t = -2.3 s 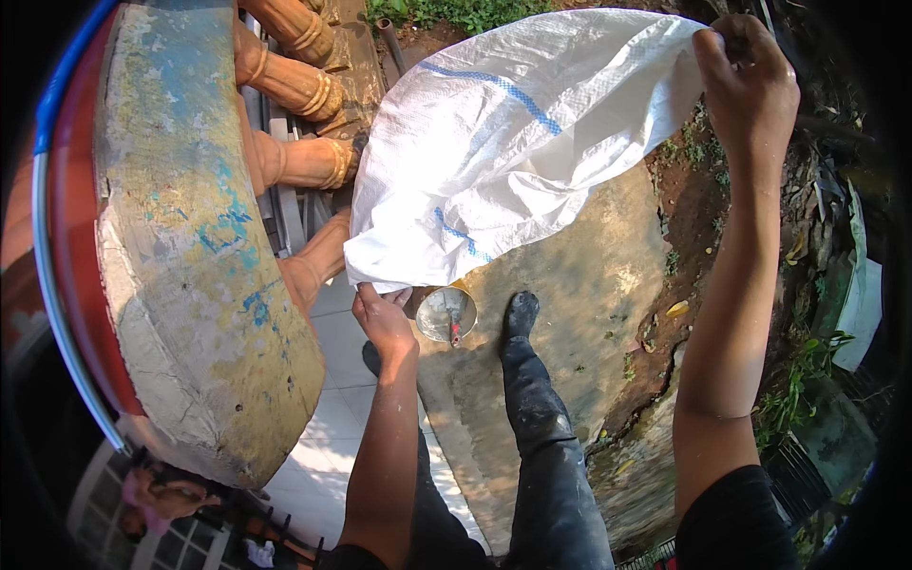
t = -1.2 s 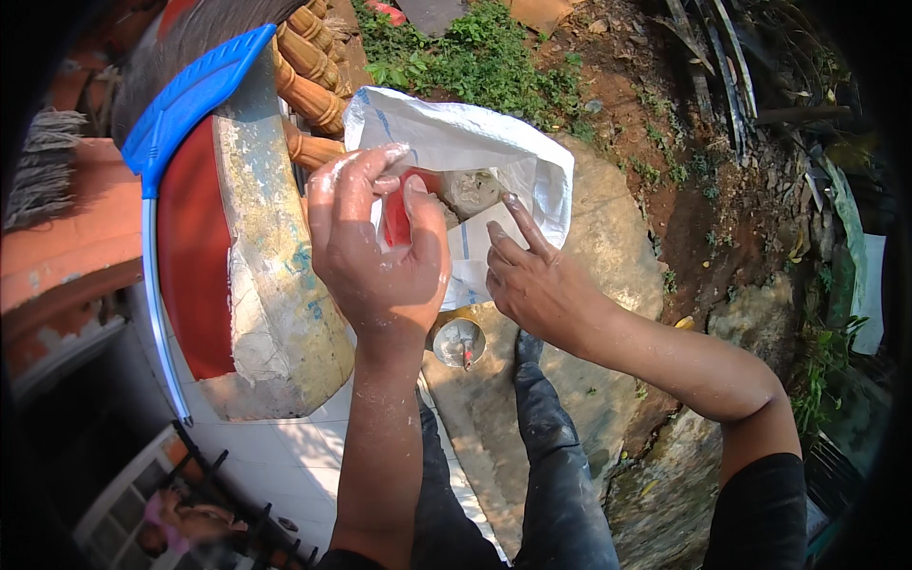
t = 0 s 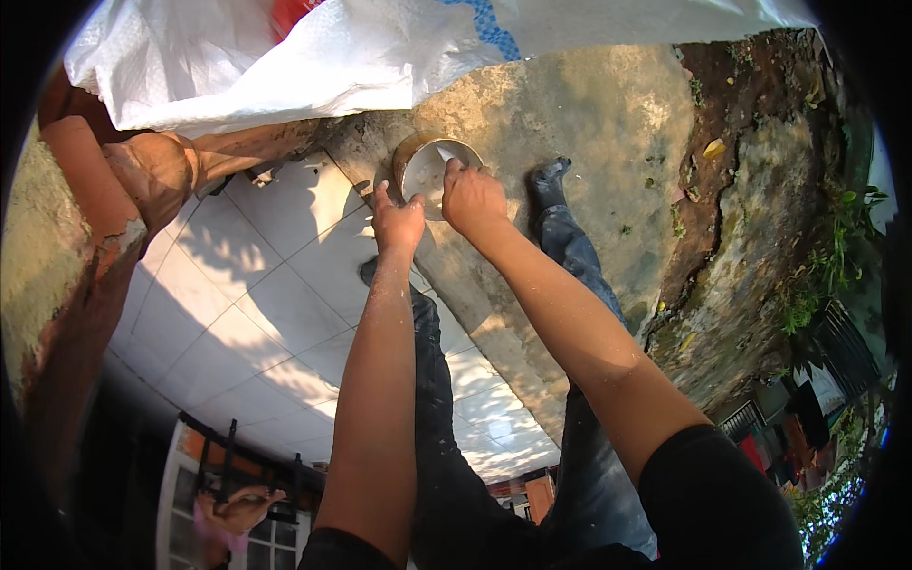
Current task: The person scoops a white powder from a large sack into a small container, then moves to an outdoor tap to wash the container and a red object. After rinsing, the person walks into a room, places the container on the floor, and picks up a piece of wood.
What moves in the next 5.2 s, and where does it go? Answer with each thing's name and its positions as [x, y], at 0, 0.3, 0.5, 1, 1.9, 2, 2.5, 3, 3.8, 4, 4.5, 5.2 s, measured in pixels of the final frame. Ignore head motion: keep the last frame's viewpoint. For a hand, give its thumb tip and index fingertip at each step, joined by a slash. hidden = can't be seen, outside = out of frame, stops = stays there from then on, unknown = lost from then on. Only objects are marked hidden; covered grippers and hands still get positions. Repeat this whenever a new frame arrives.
putty knife: [474, 205] [478, 213] [448, 234] [435, 229] [439, 249] [435, 254] [447, 233] [433, 231] [421, 235] [429, 235] stops
lump of white putty: hidden hidden hidden hidden [483, 193] [475, 211] outside outside stops
left hand: [419, 195]/[387, 190] [471, 230]/[481, 243] [451, 233]/[459, 235] [445, 272]/[459, 280] [447, 280]/[458, 288] [443, 276]/[453, 283] [453, 257]/[460, 268] [443, 256]/[441, 269] [425, 271]/[425, 282] [432, 272]/[433, 283] stops
right hand: [452, 188]/[461, 174] [487, 245]/[485, 223] [473, 224]/[459, 198] [433, 183]/[414, 169] [489, 215]/[479, 172] [481, 249]/[463, 197] unknown

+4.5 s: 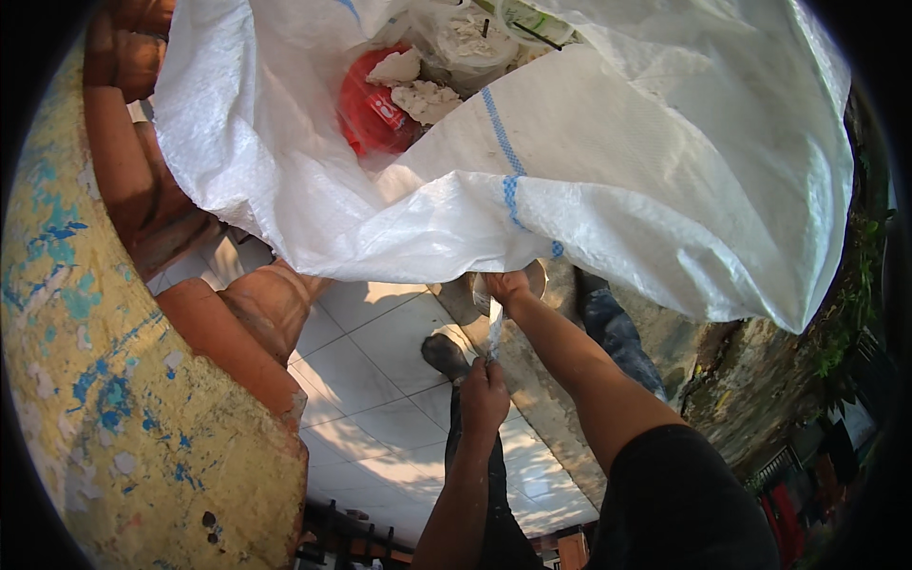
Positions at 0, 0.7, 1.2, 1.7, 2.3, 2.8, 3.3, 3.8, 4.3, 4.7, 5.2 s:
small gold paint can: [502, 289] [502, 289] [502, 289] [502, 289] [502, 289] [502, 289] [519, 275] [521, 272] [512, 275] stops
putty knife: [493, 335] [492, 336] [492, 336] [501, 336] [503, 313] [528, 314] hidden hidden hidden hidden hidden
lump of white putty: hidden hidden hidden [536, 328] [413, 94] stops
left hand: [492, 363]/[492, 369] [492, 360]/[493, 369] [493, 359]/[494, 365] [503, 359]/[500, 362] [505, 335]/[499, 344] [523, 355]/[518, 340] [516, 289]/[467, 249] [529, 302]/[474, 256] [515, 295]/[479, 267] [521, 300]/[473, 265] [525, 307]/[473, 262]
right hand: [479, 272]/[479, 248] [485, 282]/[471, 267] [495, 279]/[494, 271] [516, 487]/[493, 423] [573, 428]/[585, 399] [519, 315]/[532, 320] [494, 253]/[494, 256] [501, 271]/[502, 273] [490, 283]/[491, 283] [490, 289]/[490, 290] [493, 273]/[492, 273]

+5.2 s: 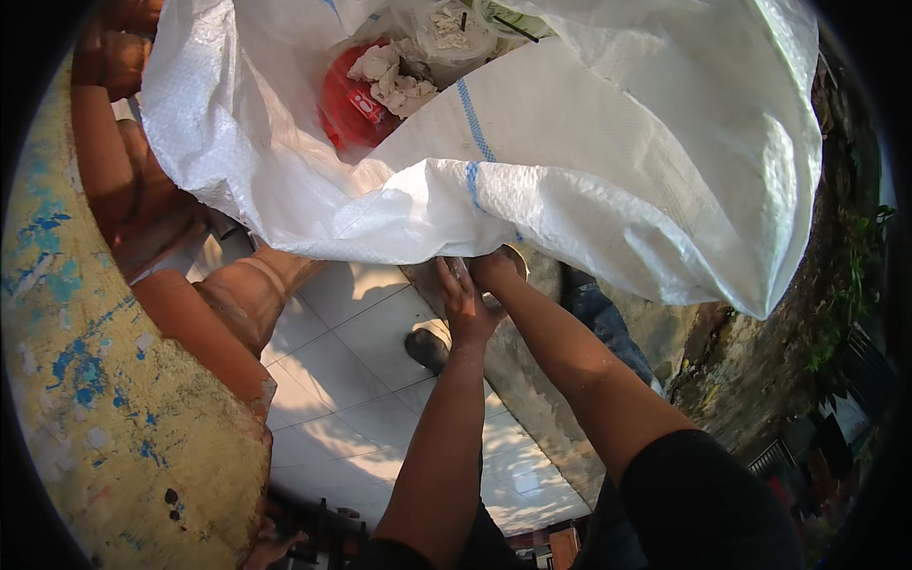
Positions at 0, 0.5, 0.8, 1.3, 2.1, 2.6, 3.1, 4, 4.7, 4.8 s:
putty knife: hidden hidden hidden hidden hidden hidden hidden [493, 315] [474, 331] [477, 336]
left hand: [507, 301]/[454, 256] [499, 304]/[464, 272] [490, 305]/[462, 276] [507, 304]/[453, 258] [503, 305]/[470, 264] [499, 298]/[472, 273] [495, 299]/[472, 274] [493, 316]/[502, 314] [474, 328]/[482, 331] [478, 327]/[484, 329]
right hand: [476, 268]/[475, 268] [462, 268]/[462, 268] [464, 297]/[464, 296] [473, 263]/[473, 263] [477, 277]/[478, 276] [481, 267]/[482, 266] [493, 266]/[495, 265] [504, 307]/[512, 304] [473, 295]/[480, 298] [470, 308]/[476, 301]

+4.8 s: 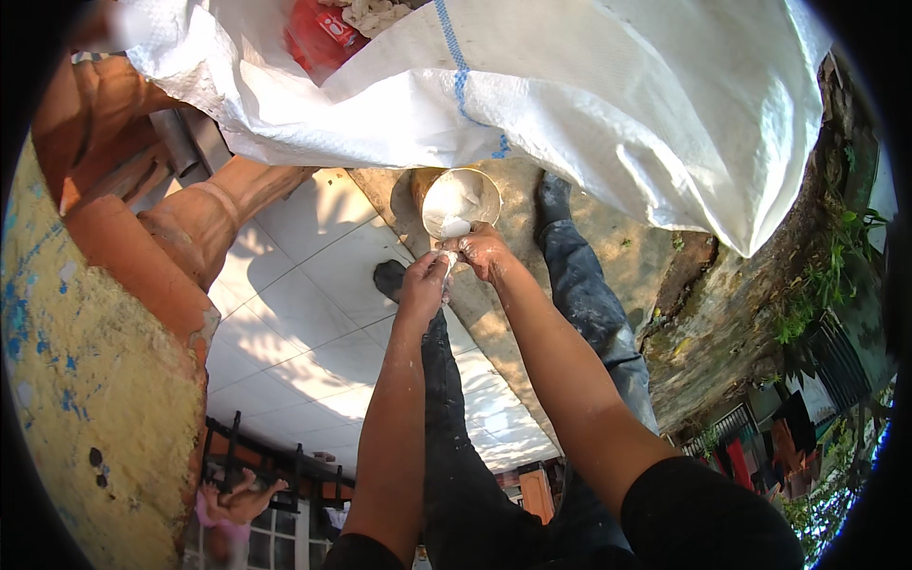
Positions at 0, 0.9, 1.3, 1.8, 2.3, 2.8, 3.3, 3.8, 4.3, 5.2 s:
putty knife: [446, 266] [455, 320] [468, 302] [474, 316] [493, 307] [483, 313] [490, 318] [496, 324] [503, 328] [503, 314]
left hand: [448, 257]/[454, 259] [462, 311]/[468, 317] [467, 313]/[472, 318] [475, 327]/[480, 330] [491, 322]/[493, 328] [483, 327]/[481, 330] [506, 350]/[501, 336] [508, 348]/[505, 338] [507, 328]/[502, 329] [506, 331]/[503, 318]
right hand: [439, 237]/[446, 230] [420, 197]/[424, 202] [434, 210]/[441, 200] [468, 242]/[459, 213] [389, 32]/[410, 3] [451, 215]/[461, 201] [435, 185]/[452, 165] [440, 176]/[456, 165] [448, 189]/[451, 177] [433, 179]/[430, 183]

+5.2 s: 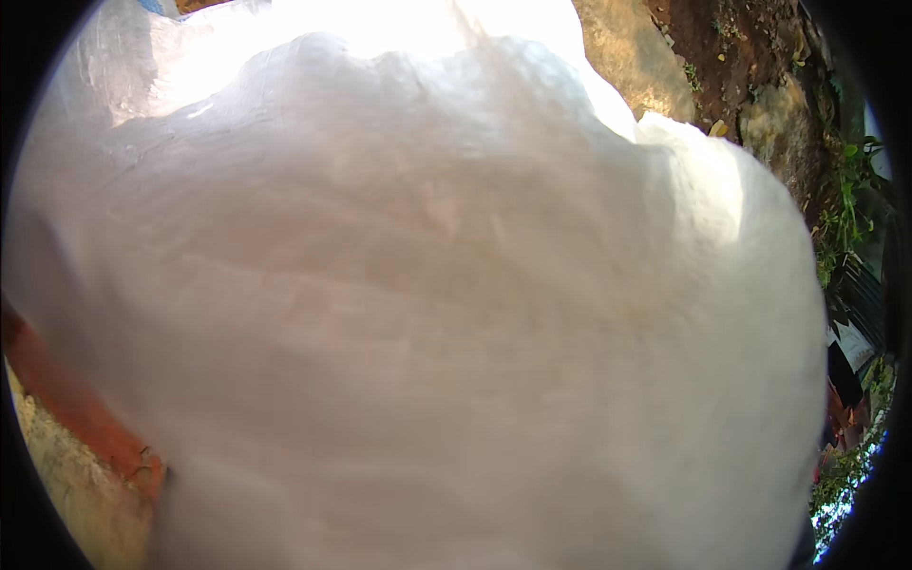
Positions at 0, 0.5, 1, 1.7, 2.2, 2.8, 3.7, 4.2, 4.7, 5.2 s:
small gold paint can: [448, 230] [448, 230] [448, 230] [448, 230] [439, 217] [658, 94] hidden hidden hidden hidden
putty knife: [530, 337] [529, 328] [528, 345] [457, 321] [399, 372] [548, 329] [607, 291] [644, 279] [699, 279] hidden
left hand: [535, 355]/[530, 341] [528, 338]/[528, 344] [537, 336]/[538, 340] [463, 339]/[467, 337] [403, 390]/[411, 392] [549, 355]/[551, 360] [607, 313]/[608, 324] [648, 306]/[643, 321] [700, 318]/[695, 332] unknown
right hand: [430, 205]/[428, 210] [434, 230]/[437, 240] [308, 51]/[310, 55] [440, 268]/[439, 228] [436, 260]/[428, 254] [657, 54]/[660, 82] unknown

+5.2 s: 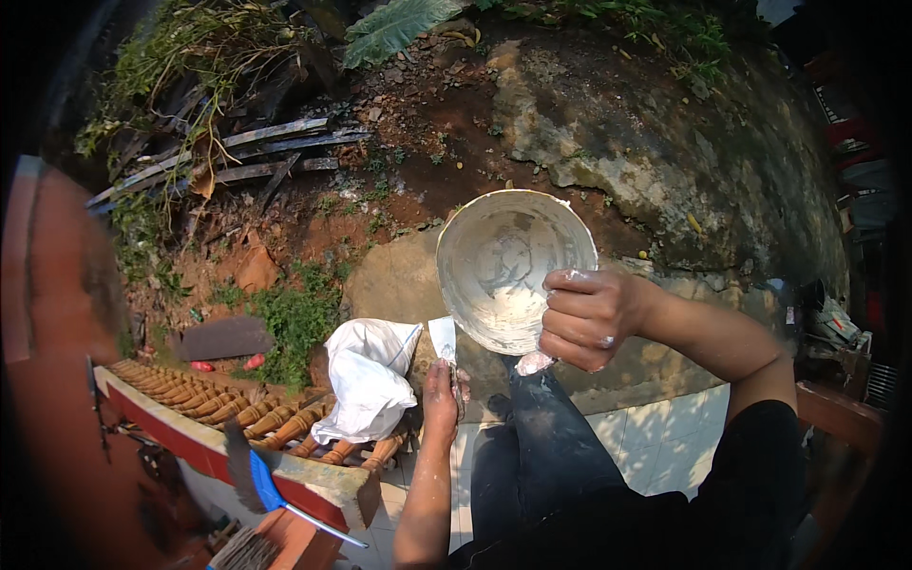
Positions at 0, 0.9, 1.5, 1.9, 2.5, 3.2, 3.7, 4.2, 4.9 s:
small gold paint can: [516, 272] hidden [814, 487] [862, 433] [837, 342] [810, 318] [825, 316] stops
putty knife: [446, 353] [683, 375] [763, 316] [840, 345] [834, 340] [812, 342] [825, 325] [820, 327] [817, 324]
left hand: [442, 364]/[455, 366] [690, 369]/[677, 379] [766, 312]/[759, 322] [841, 346]/[837, 347] [835, 344]/[833, 345] [814, 345]/[812, 346] [827, 329]/[824, 329] [821, 331]/[819, 332] [819, 330]/[816, 328]

